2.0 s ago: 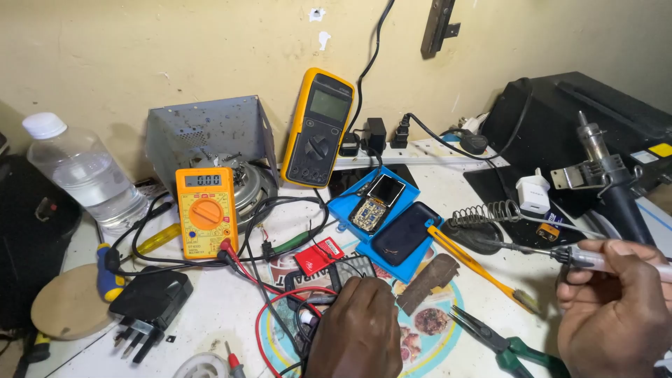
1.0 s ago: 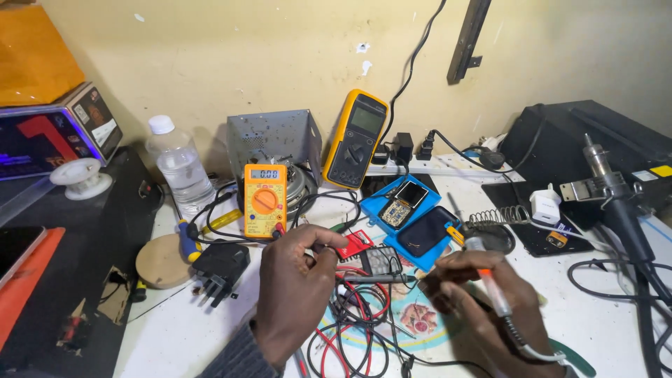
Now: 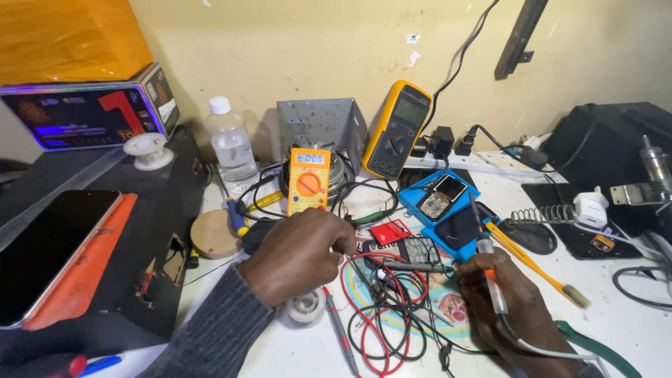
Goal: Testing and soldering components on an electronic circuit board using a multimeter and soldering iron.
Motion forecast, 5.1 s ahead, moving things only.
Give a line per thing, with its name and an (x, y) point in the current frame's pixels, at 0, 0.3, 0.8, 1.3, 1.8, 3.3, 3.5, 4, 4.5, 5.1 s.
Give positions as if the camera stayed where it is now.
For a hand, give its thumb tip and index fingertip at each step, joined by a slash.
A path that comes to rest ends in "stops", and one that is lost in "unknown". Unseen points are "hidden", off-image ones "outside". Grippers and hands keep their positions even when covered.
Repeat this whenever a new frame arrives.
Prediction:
soldering iron with clear handle: (490, 273) (483, 277) (500, 276) (540, 266) (543, 260) (588, 272) (604, 271) (536, 261) stops
red-tipped multimeter probe with red lead: (340, 332) (340, 332) (357, 278) (422, 276) (445, 274) hidden hidden hidden hidden (464, 287)
thin black power adapter cable: (445, 352) (445, 352) (445, 355) (450, 351) (454, 346) (454, 366) (450, 359) (452, 351) stops
left hand: (326, 256)/(346, 259) (315, 265)/(324, 274) (351, 279)/(359, 255) (438, 258)/(443, 249) (461, 265)/(464, 256) (478, 312)/(516, 252) (483, 304)/(480, 304) (477, 263)/(473, 268) (485, 263)/(475, 275) (482, 264)/(489, 260)
right hand: (469, 290)/(465, 275) (462, 297)/(458, 277) (500, 317)/(475, 280) (487, 280)/(509, 257) (491, 280)/(517, 254) (562, 264)/(578, 280) (588, 257)/(590, 268) (499, 277)/(508, 233) (486, 274)/(500, 240) (490, 273)/(503, 239)

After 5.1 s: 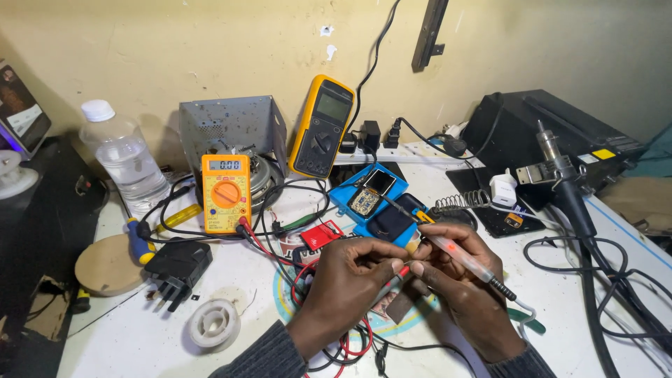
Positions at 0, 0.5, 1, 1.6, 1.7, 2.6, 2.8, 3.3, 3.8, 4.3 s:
soldering iron with clear handle: (450, 248) (455, 247) (450, 250) (459, 244) (482, 233) (487, 262) stops
red-tipped multimeter probe with red lead: (387, 286) (389, 285) (391, 287) (394, 264) (387, 254) (364, 246) stops
left hand: (403, 260)/(410, 254) (395, 245)/(387, 265) (404, 256)/(399, 265) (415, 257)/(406, 269) (407, 252)/(398, 265) (366, 222)/(364, 238) (366, 225)/(365, 236) stops
right hand: (413, 266)/(423, 230) (419, 262)/(427, 228) (412, 262)/(423, 234) (437, 241)/(437, 215) (469, 233)/(465, 200) (481, 244)/(488, 262) stops

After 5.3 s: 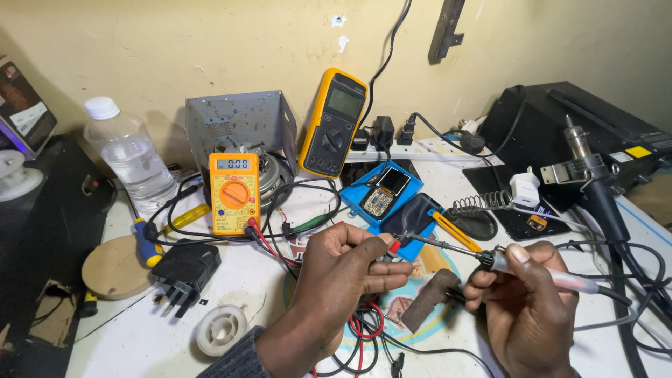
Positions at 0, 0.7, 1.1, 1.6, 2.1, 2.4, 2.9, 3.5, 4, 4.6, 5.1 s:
soldering iron with clear handle: (522, 269) (537, 261) (533, 260) (522, 262) (509, 265) (513, 270) (557, 248) (552, 253) (545, 255) (545, 255) (554, 252)
red-tipped multimeter probe with red lead: (385, 257) (385, 285) (384, 300) stops
left hand: (387, 233)/(381, 248) (418, 275)/(410, 279) (343, 218)/(340, 217) (422, 258)/(416, 263) (434, 274)/(420, 286) (434, 271)/(424, 278) (425, 256)/(418, 257) (428, 260)/(423, 265) (429, 264)/(424, 271) (430, 264)/(425, 271) (417, 251)/(413, 255)
right hand: (519, 249)/(520, 268) (535, 239)/(536, 255) (530, 241)/(531, 255) (486, 262)/(489, 225) (452, 275)/(473, 223) (453, 273)/(472, 231) (592, 233)/(519, 227) (565, 235)/(524, 241) (559, 236)/(522, 243) (561, 236)/(519, 244) (574, 233)/(529, 238)

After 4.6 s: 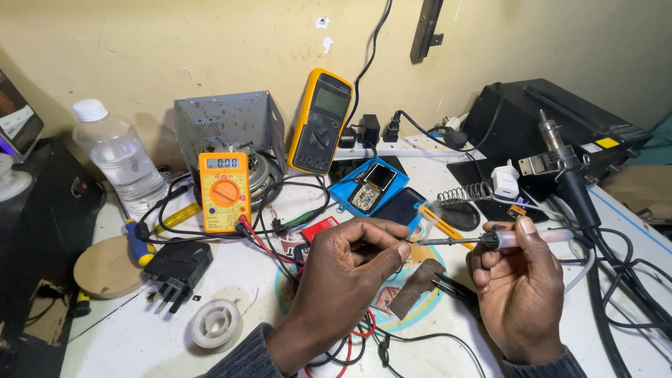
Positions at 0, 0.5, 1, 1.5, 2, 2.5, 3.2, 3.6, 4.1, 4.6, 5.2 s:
soldering iron with clear handle: (514, 238) (523, 235) (517, 232) (478, 255) (470, 252) (477, 254) (488, 250) (488, 248) (491, 250) (469, 256) (457, 260)
red-tipped multimeter probe with red lead: (368, 286) (368, 286) (368, 286) (384, 279) (402, 272) (390, 254) (391, 255) (403, 260) (411, 282) (401, 288) hidden
black-tipped multimeter probe with black lead: hidden hidden hidden hidden hidden hidden hidden hidden (390, 261) (386, 277) (387, 279)
thin black power adapter cable: (383, 348) (383, 349) (384, 348) (384, 348) (395, 358) (395, 347) (395, 347) (396, 347) stops
left hand: (407, 248)/(402, 255) (394, 236)/(392, 240) (367, 246)/(391, 236) (371, 291)/(375, 287) (388, 283)/(382, 245) (369, 251)/(361, 224) (368, 257)/(364, 226) (387, 257)/(390, 243) (396, 247)/(398, 249) (402, 255)/(397, 260) (408, 256)/(395, 266)
right hand: (528, 220)/(492, 230) (540, 216)/(501, 224) (525, 220)/(493, 208) (442, 253)/(440, 233) (414, 275)/(432, 232) (423, 262)/(443, 228) (440, 251)/(458, 230) (425, 251)/(467, 231) (428, 267)/(471, 234) (407, 272)/(446, 244) (404, 270)/(433, 247)

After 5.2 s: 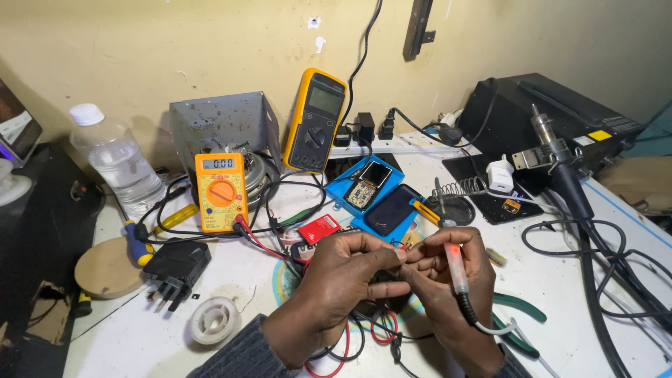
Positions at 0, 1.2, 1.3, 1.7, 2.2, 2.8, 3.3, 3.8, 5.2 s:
soldering iron with clear handle: (454, 255) (449, 250) (453, 253) (438, 265) (455, 266) (434, 274) (439, 271) (530, 324) (494, 349)
red-tipped multimeter probe with red lead: hidden (373, 308) (384, 298) (391, 296) (398, 294) (401, 295) hidden hidden hidden
black-tipped multimeter probe with black lead: (384, 275) (389, 278) (391, 267) (397, 267) (404, 266) hidden hidden (403, 262) (405, 261)
left hand: (404, 252)/(391, 262) (397, 254)/(392, 270) (390, 256)/(385, 271) (393, 269)/(405, 264) (389, 283)/(407, 275) (383, 294)/(402, 275) (387, 294)/(412, 278) (395, 284)/(401, 283) (397, 286)/(399, 280)
right hand: (401, 266)/(429, 243) (399, 268)/(418, 233) (403, 276)/(420, 241) (410, 282)/(407, 255) (422, 276)/(422, 257) (415, 283)/(405, 266) (417, 280)/(409, 260) (500, 307)/(491, 290) (471, 340)/(465, 318)

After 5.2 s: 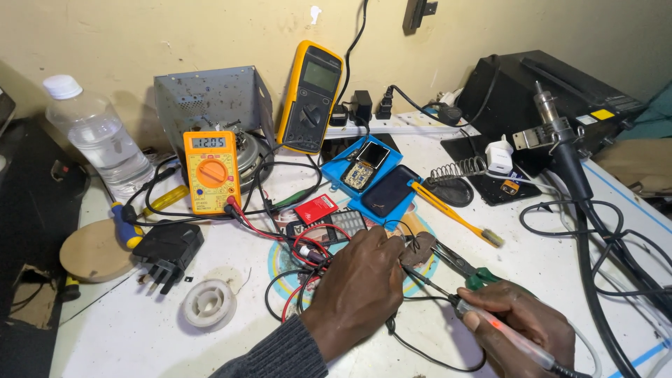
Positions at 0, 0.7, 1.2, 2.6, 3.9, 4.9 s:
soldering iron with clear handle: (491, 323) (484, 324) (503, 320) (523, 169) stops
thin black power adapter cable: (391, 322) (392, 319) (392, 317) (394, 319) (394, 321) (390, 299)
left hand: (394, 264)/(396, 258) (392, 255)/(390, 268) (390, 254)/(388, 268) (395, 260)/(394, 264) (398, 262)/(398, 259) (407, 202)/(403, 208)
right hand: (469, 315)/(462, 294) (461, 318)/(451, 296) (479, 312)/(476, 287) (476, 195)/(465, 228) (440, 220)/(451, 242) (391, 247)/(391, 232)

